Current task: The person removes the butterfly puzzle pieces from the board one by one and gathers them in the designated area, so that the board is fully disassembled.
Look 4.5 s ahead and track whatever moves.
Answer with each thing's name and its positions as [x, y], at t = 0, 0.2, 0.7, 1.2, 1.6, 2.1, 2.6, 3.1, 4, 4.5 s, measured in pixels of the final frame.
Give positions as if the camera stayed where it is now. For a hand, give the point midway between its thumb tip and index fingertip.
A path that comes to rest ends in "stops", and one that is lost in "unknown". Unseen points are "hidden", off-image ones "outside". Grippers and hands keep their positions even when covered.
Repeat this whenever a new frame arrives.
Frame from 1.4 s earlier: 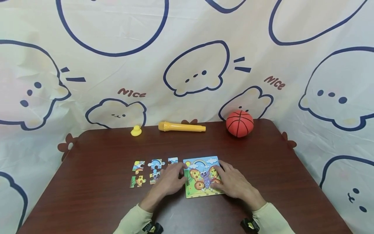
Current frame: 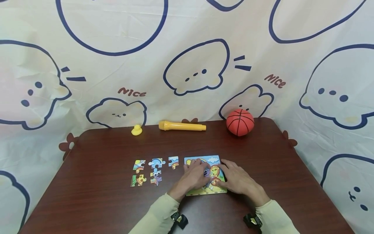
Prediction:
yellow butterfly wing puzzle piece: [214, 172] [214, 172] [215, 170] [208, 170] [196, 171] [183, 173] [175, 175] [175, 175] stops
left hand: [207, 173] [208, 173] [207, 171] [201, 168] [190, 168] [177, 171] [168, 172] [168, 171] [190, 181] [191, 183]

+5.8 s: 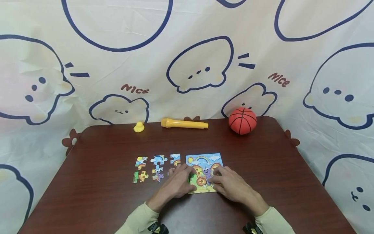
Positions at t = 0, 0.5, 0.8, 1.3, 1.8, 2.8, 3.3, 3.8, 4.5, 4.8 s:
green corner puzzle piece: [195, 181] [194, 182] [189, 182] [172, 182] [157, 186] [136, 193] stops
left hand: [192, 181] [192, 177] [186, 176] [169, 175] [154, 178] [134, 185] [141, 180] [162, 180] [184, 183] [192, 183]

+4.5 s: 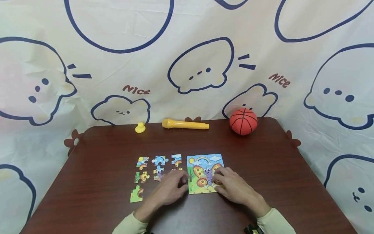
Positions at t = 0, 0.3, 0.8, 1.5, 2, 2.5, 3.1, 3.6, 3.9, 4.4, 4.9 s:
purple butterfly tail puzzle piece: [207, 183] [207, 183] [208, 182] [209, 181] [209, 180] [204, 182] [193, 185] [181, 189] [171, 189] [160, 188] [160, 189]
left hand: [185, 183] [193, 183] [199, 183] [200, 184] [201, 181] [200, 181] [186, 185] [173, 188] [163, 187] [153, 184] [153, 185]
right hand: [209, 185] [211, 182] [215, 180] stops

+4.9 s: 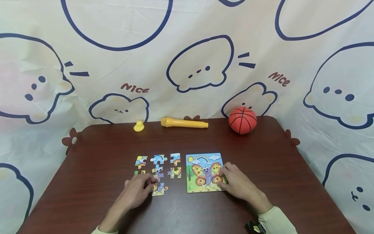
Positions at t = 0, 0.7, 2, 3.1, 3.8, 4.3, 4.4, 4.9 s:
orange wing corner puzzle piece: [218, 181] [218, 181] [218, 181] [218, 180] [203, 182] [187, 185] [184, 185] [176, 188]
left hand: [151, 184] [172, 184] [207, 180] [211, 177] [198, 176] [183, 179] [180, 179] [172, 181]

